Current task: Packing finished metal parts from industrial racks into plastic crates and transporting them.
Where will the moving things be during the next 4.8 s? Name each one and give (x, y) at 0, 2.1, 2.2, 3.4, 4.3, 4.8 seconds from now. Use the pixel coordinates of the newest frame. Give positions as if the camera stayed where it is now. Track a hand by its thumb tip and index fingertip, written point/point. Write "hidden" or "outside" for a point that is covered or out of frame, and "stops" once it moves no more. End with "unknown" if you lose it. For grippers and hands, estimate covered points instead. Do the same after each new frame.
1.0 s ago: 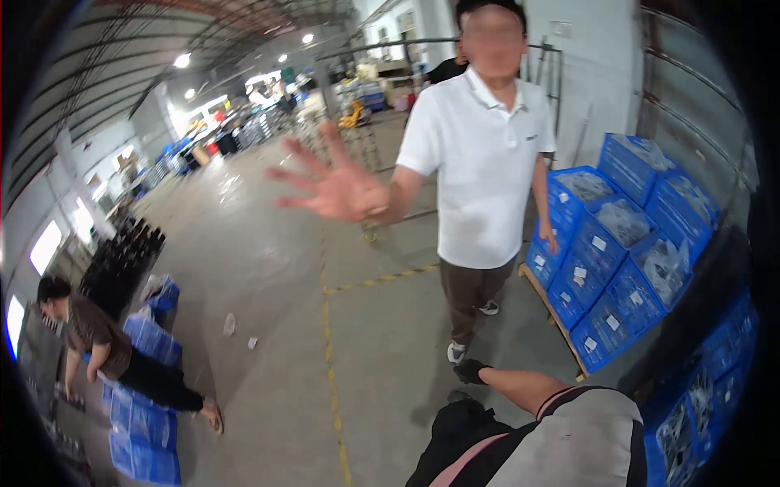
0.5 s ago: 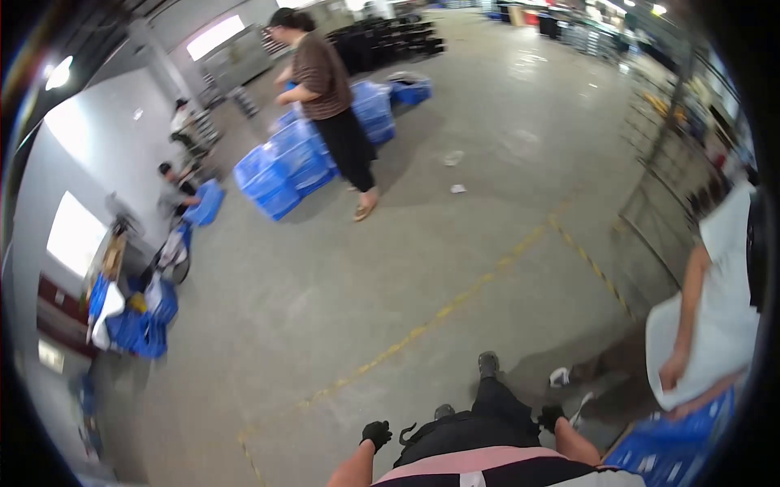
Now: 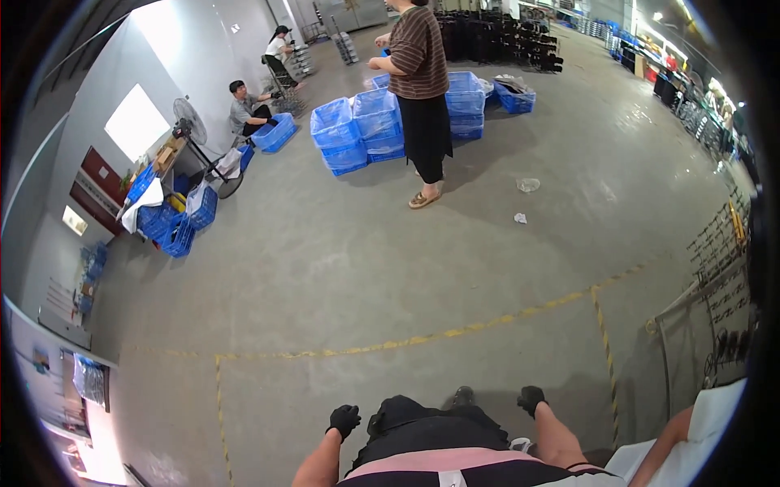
left hand: (359, 408)/(359, 412) (286, 265)/(288, 267) (270, 264)/(270, 267) (255, 185)/(252, 190) (271, 134)/(265, 142) (268, 145)/(266, 149)
right hand: (518, 400)/(520, 400) (346, 183)/(350, 182) (364, 231)/(370, 233) (339, 186)/(341, 188) (320, 151)/(319, 157) (331, 116)/(332, 117)

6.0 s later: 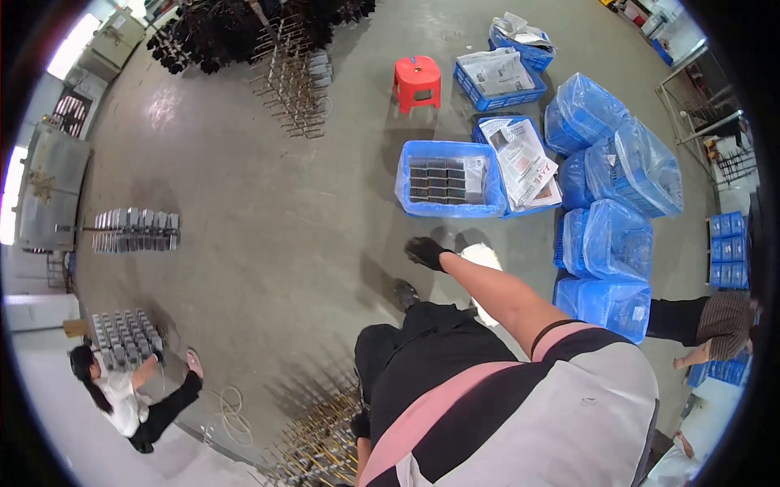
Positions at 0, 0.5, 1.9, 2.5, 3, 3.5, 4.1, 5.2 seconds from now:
metal rack with brass-colored prongs: (290, 80) (290, 80) (284, 69) (310, 90) (315, 93) (321, 96) (315, 103) (315, 103)
finned aluminum heat sink: hidden hidden hidden hidden (336, 82) (336, 82) (329, 118) (346, 74)
left hand: (367, 410)/(366, 416) (256, 275)/(255, 281) (261, 59)/(270, 62) (268, 95)/(268, 95) unknown
right hand: (410, 257)/(410, 253) (429, 247)/(430, 250) (382, 65)/(385, 71) (410, 41)/(415, 46) (343, 97)/(337, 102) (331, 107)/(324, 109) (333, 117)/(327, 118) (347, 68)/(347, 75)

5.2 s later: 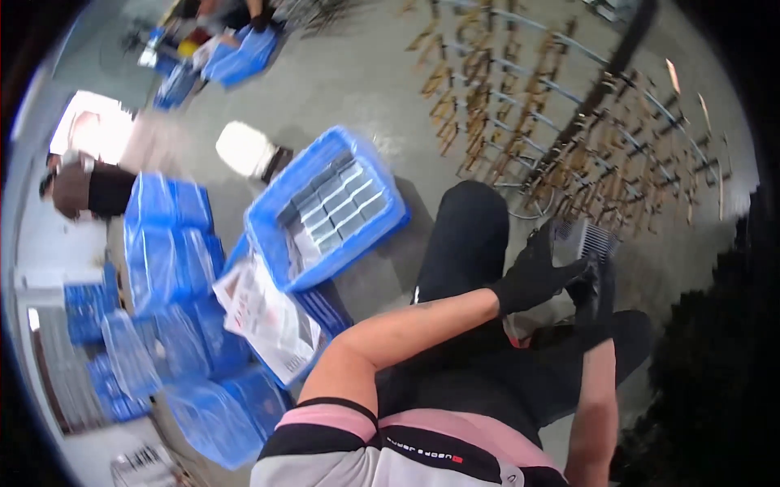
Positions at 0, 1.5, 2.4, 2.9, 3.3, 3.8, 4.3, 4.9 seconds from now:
finned aluminum heat sink: (584, 243) (324, 251) (292, 226) (291, 224) (291, 225) (299, 221) stops
left hand: (579, 266)/(556, 220) (330, 247)/(324, 242) (308, 239)/(308, 223) (306, 238)/(300, 223) (309, 239)/(302, 227) (335, 274)/(326, 268) (324, 244)/(320, 238) (587, 248)/(585, 247)
right hand: (592, 261)/(583, 253) (613, 277)/(613, 266) (590, 303)/(592, 285) (586, 311)/(589, 298) (584, 317)/(588, 303) (590, 335)/(600, 318) (575, 305)/(580, 291) (607, 246)/(610, 253)

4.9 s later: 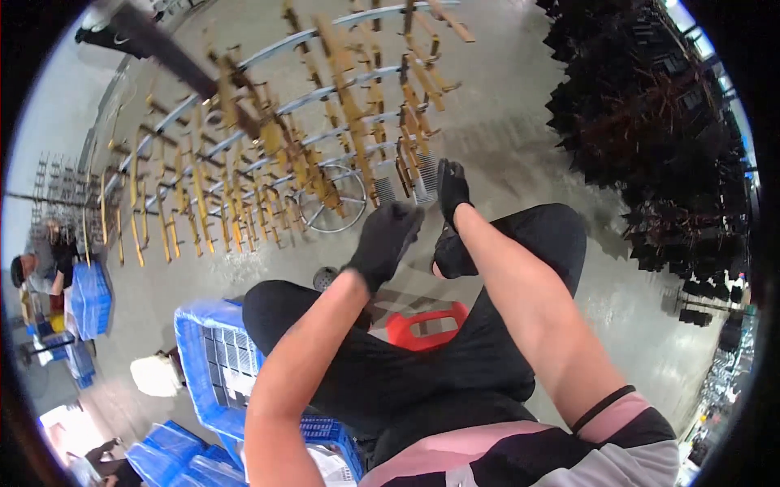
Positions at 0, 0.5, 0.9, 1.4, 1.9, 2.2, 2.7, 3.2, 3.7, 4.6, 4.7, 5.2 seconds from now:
finned aluminum heat sink: (423, 177) (417, 170) (437, 170) (430, 238) (245, 423) (269, 407) (267, 383) hidden hidden hidden hidden hidden
finned aluminum heat sink: (384, 187) (384, 187) (384, 187) (384, 187) (384, 187) (384, 187) (384, 187) (384, 187) (368, 203) (361, 204) (371, 211) (372, 229)
left hand: (416, 215)/(415, 214) (419, 178)/(418, 180) (417, 193)/(407, 195) (449, 272)/(389, 246) (258, 425)/(234, 428) (278, 415)/(261, 410) (272, 385)/(264, 382) (209, 347)/(206, 343) (371, 249)/(366, 247) (367, 217)/(364, 211) (374, 220)/(371, 214) (371, 228)/(363, 232)
right hand: (445, 166)/(455, 165) (420, 173)/(420, 162) (433, 168)/(432, 158) (456, 262)/(471, 209) (374, 282)/(356, 233) (441, 237)/(431, 205) (476, 252)/(463, 219) (425, 205)/(433, 204) (375, 214)/(389, 207) (365, 207)/(372, 192) (377, 206)/(379, 201) (378, 227)/(383, 215)

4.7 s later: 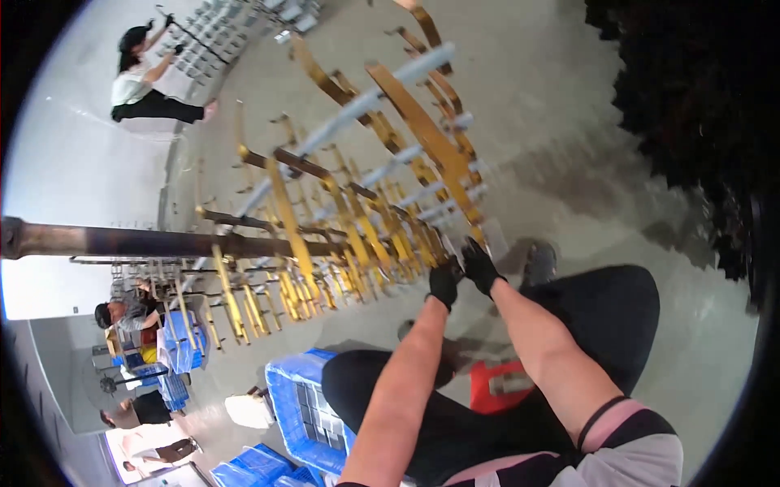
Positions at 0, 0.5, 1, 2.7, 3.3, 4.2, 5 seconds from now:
finned aluminum heat sink: (455, 256) (457, 273) (456, 383) (366, 417) hidden hidden (344, 460)
finned aluminum heat sink: (490, 237) (490, 237) hidden hidden (489, 231) (473, 244) (511, 298)
left hand: (459, 263)/(455, 256) (457, 269)/(449, 273) (478, 335)/(463, 292) (361, 418)/(359, 419) (347, 365)/(342, 356) (482, 248)/(477, 246) (505, 269)/(487, 268)
right hand: (460, 248)/(462, 240) (464, 267)/(468, 254) (508, 318)/(493, 278) (536, 315)/(533, 285) (493, 254)/(509, 229) (475, 252)/(492, 225) (487, 269)/(483, 244)

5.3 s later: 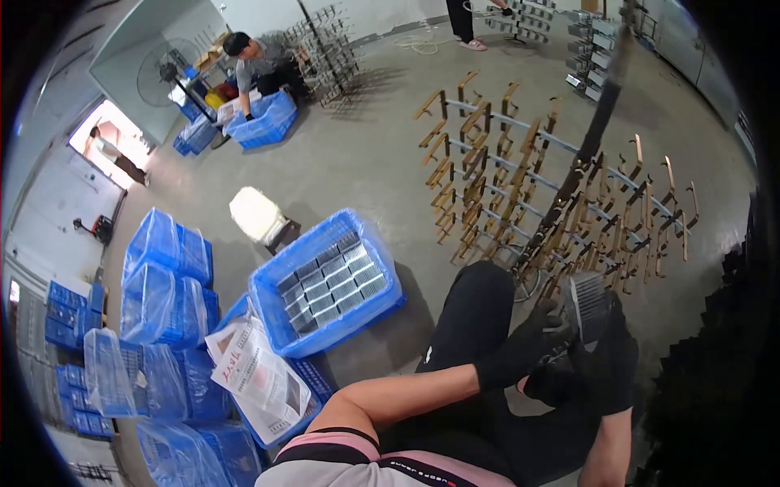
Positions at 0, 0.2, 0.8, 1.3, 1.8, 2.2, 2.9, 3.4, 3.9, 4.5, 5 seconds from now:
finned aluminum heat sink: (589, 307) (514, 279) (282, 304) (297, 331) (309, 328) (300, 326) (308, 337) (308, 337) hidden hidden hidden
newspaper sheet with red masthead: (258, 381) (258, 381) (258, 381) (258, 381) (258, 381) (258, 381) (264, 374) (279, 375) (316, 329) (269, 273) (325, 281)
left hand: (571, 330)/(564, 307) (535, 325)/(527, 290) (292, 314)/(286, 303) (307, 347)/(305, 334) (322, 340)/(317, 335) (320, 342)/(316, 334) (331, 397)/(312, 393) (293, 386)/(294, 391) (300, 324)/(303, 332) (286, 250)/(276, 253) (326, 290)/(304, 275)
right hand: (578, 335)/(606, 296) (529, 335)/(552, 284) (590, 313)/(591, 291) (599, 332)/(602, 319) (592, 341)/(596, 328) (582, 343)/(584, 332) (584, 336)/(584, 323) (584, 313)/(585, 292) (427, 348)/(412, 300) (343, 248)/(336, 222) (405, 231)/(399, 226)

